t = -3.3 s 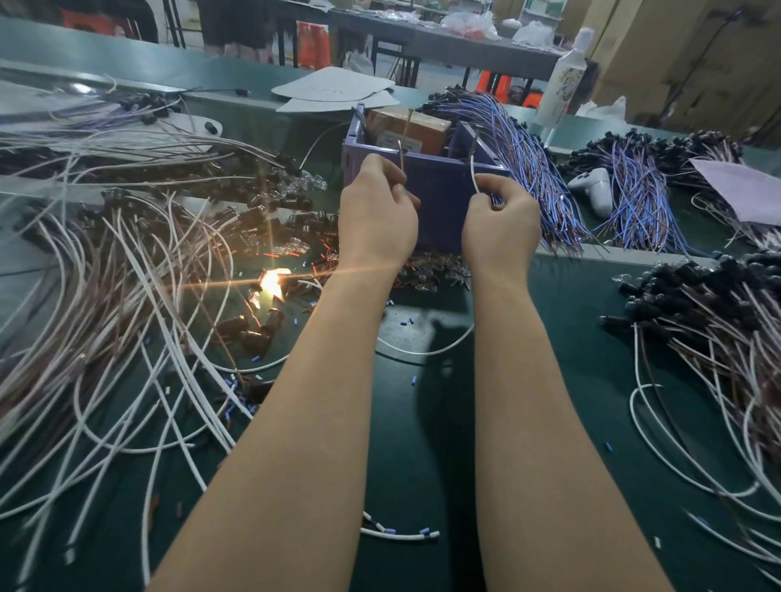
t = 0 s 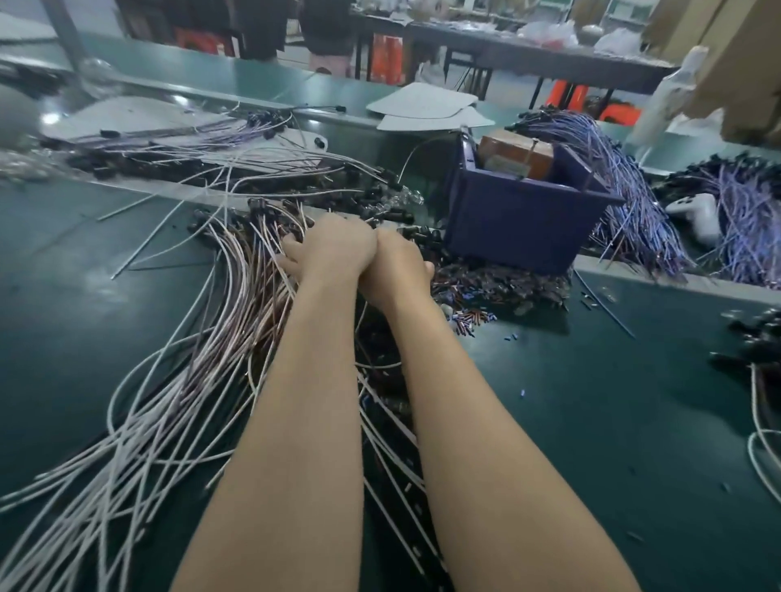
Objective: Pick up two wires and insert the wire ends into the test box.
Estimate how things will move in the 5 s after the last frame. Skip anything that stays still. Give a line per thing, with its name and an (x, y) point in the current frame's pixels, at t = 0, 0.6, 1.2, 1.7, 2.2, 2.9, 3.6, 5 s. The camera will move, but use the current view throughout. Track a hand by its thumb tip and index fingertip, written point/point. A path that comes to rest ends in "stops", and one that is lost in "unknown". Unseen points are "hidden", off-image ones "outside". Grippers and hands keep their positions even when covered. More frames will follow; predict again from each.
white and brown wires with bulb socket: hidden (430, 294) (605, 232) (611, 236) (580, 315) (548, 321) (512, 312) (529, 379)
left hand: (349, 223)/(334, 230) (463, 182)/(466, 177) (534, 239)/(542, 264) (553, 252)/(557, 272) (556, 240)/(549, 230) (533, 235)/(555, 250) (526, 300)/(525, 310) (549, 253)/(559, 272)
right hand: (364, 262)/(363, 258) (463, 165)/(441, 197) (650, 241)/(625, 265) (574, 252)/(585, 284) (559, 246)/(559, 287) (535, 277)/(525, 305) (614, 225)/(582, 231) (561, 241)/(542, 249)

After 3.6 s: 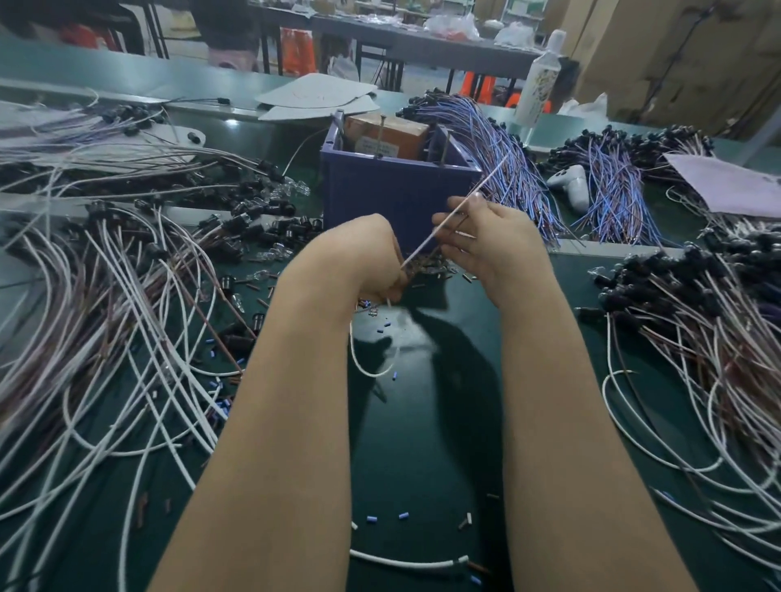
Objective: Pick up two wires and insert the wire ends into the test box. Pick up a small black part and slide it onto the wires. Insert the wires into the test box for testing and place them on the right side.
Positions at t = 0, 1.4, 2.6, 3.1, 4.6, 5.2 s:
white and brown wires with bulb socket: (388, 293) (411, 358) (381, 347) (398, 338) (415, 319) (438, 321)
left hand: (398, 279)/(400, 290) (412, 229)/(425, 248) (418, 239)/(429, 265) (398, 194)/(419, 212) (374, 190)/(375, 185) (389, 199)/(392, 189)
right hand: (471, 196)/(443, 205) (423, 216)/(409, 226) (456, 215)/(454, 212) (394, 220)/(375, 229) (433, 206)/(441, 188) (442, 210)/(443, 178)

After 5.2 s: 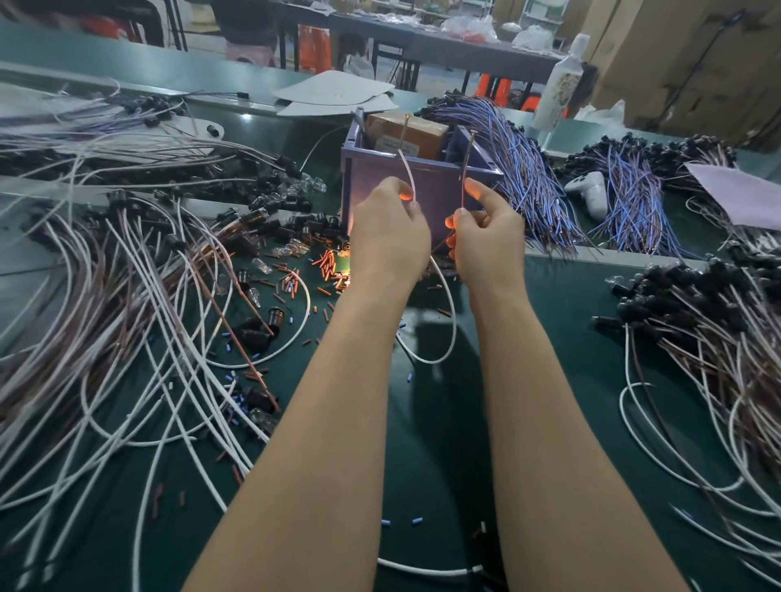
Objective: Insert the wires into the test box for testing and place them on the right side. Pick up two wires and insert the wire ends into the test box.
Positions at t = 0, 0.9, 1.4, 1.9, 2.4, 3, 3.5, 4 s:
white and brown wires with bulb socket: (453, 323) (447, 380) (550, 319) outside outside hidden hidden hidden
left hand: (410, 198)/(412, 188) (412, 244)/(393, 264) (524, 217)/(518, 260) outside (780, 321)/(761, 316) (400, 187)/(399, 176) (118, 206)/(120, 201) (105, 206)/(101, 199)
right hand: (462, 212)/(464, 179) (481, 213)/(456, 230) (611, 197)/(570, 203) outside outside (414, 231)/(404, 227) (216, 253)/(214, 248) (201, 245)/(214, 243)

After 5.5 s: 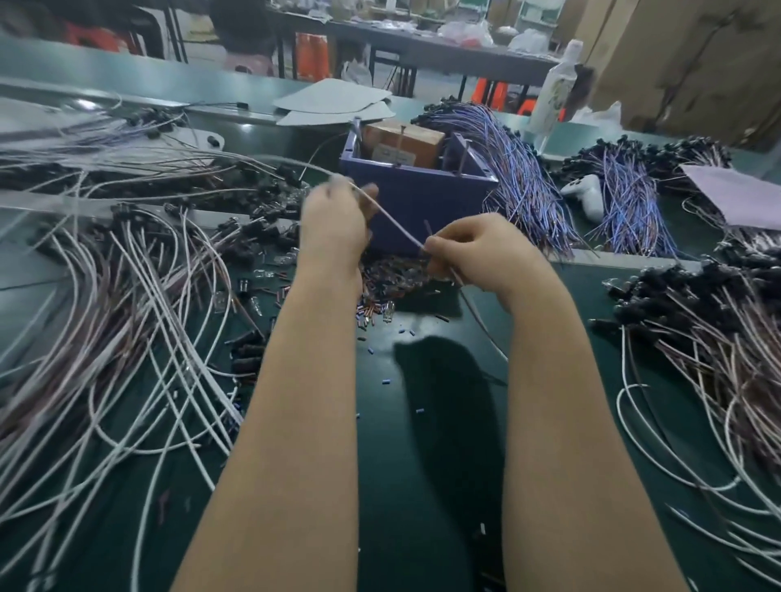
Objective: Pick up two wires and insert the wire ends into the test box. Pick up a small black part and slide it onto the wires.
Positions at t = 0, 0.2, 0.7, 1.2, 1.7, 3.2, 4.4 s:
white and brown wires with bulb socket: (458, 281) (429, 349) (415, 385) (420, 370) (446, 364) (460, 355) (435, 351)
left hand: (340, 182)/(366, 187) (332, 173)/(367, 188) (424, 275)/(433, 306) (419, 204)/(418, 213) (413, 222)/(415, 229) (382, 208)/(380, 226) (375, 219)/(397, 233)
right hand: (428, 241)/(422, 256) (427, 240)/(420, 252) (448, 198)/(439, 200) (413, 220)/(405, 235) (415, 240)/(407, 254) (427, 247)/(427, 255) (482, 216)/(479, 221)

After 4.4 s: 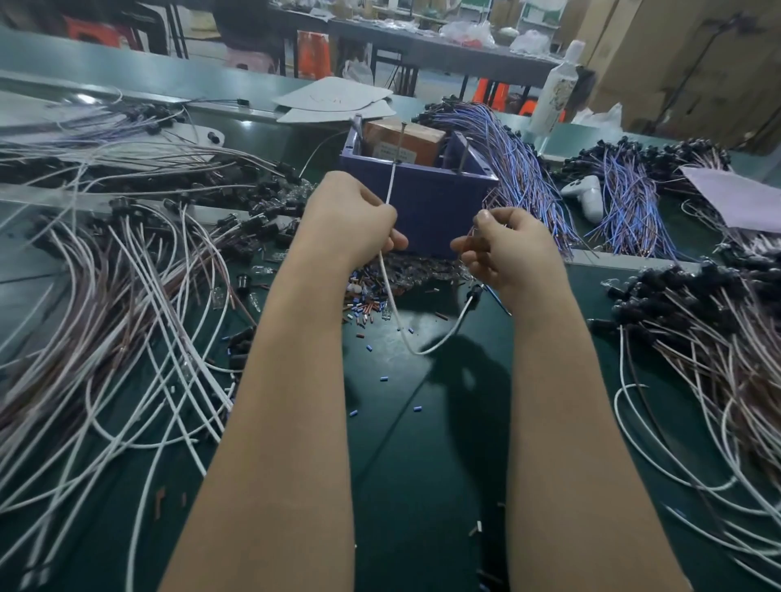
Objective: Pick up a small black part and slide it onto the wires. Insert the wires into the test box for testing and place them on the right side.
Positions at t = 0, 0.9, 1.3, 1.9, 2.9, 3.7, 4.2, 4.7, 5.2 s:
white and brown wires with bulb socket: (433, 348) (438, 355) (441, 355) (438, 358) (414, 338) (385, 332) (382, 323) (408, 343) (418, 344)
left hand: (375, 216)/(397, 229) (383, 198)/(384, 177) (389, 195)/(394, 177) (394, 194)/(396, 175) (389, 199)/(393, 182) (380, 196)/(385, 179) (383, 197)/(390, 181) (376, 193)/(381, 177) (377, 193)/(381, 175)
right hand: (482, 214)/(479, 219) (466, 209)/(460, 190) (468, 212)/(463, 187) (470, 217)/(461, 208) (435, 242)/(418, 235) (386, 319)/(372, 315) (392, 311)/(386, 308) (438, 231)/(430, 231) (452, 230)/(453, 189)

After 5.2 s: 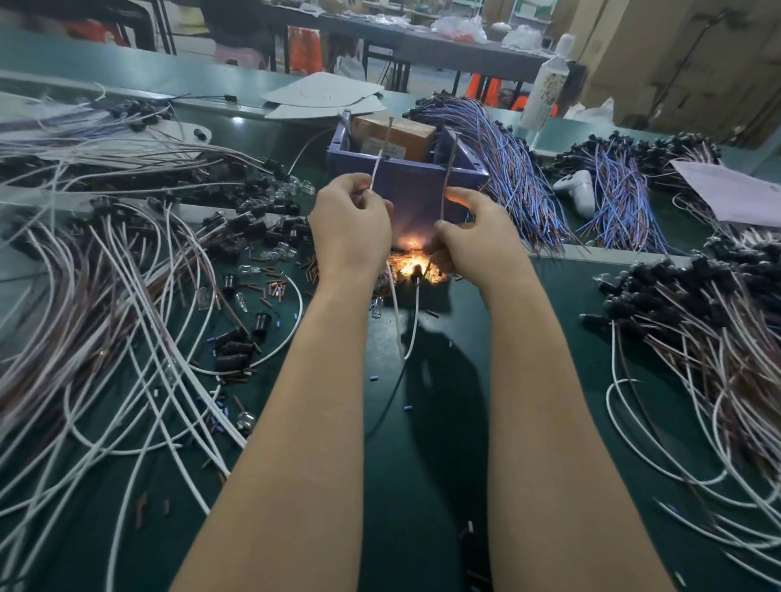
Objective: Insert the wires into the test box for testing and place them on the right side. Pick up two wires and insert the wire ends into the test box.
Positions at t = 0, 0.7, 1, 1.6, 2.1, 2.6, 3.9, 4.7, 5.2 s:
white and brown wires with bulb socket: (409, 342) (410, 341) (459, 315) outside outside hidden hidden hidden hidden
white and brown wires with bulb socket: hidden hidden hidden hidden hidden hidden (236, 230) (509, 189) (476, 235)
left hand: (365, 189)/(369, 171) (379, 200)/(391, 189) (418, 211)/(445, 215) outside outside/(758, 358) (362, 203)/(373, 187) (205, 196)/(213, 214) (461, 178)/(452, 213) (443, 217)/(447, 257)
right hand: (442, 226)/(443, 185) (411, 278)/(430, 290) (439, 223)/(440, 233) outside outside (394, 259)/(384, 260) (228, 233)/(222, 246) (552, 166)/(559, 172) (509, 170)/(510, 180)

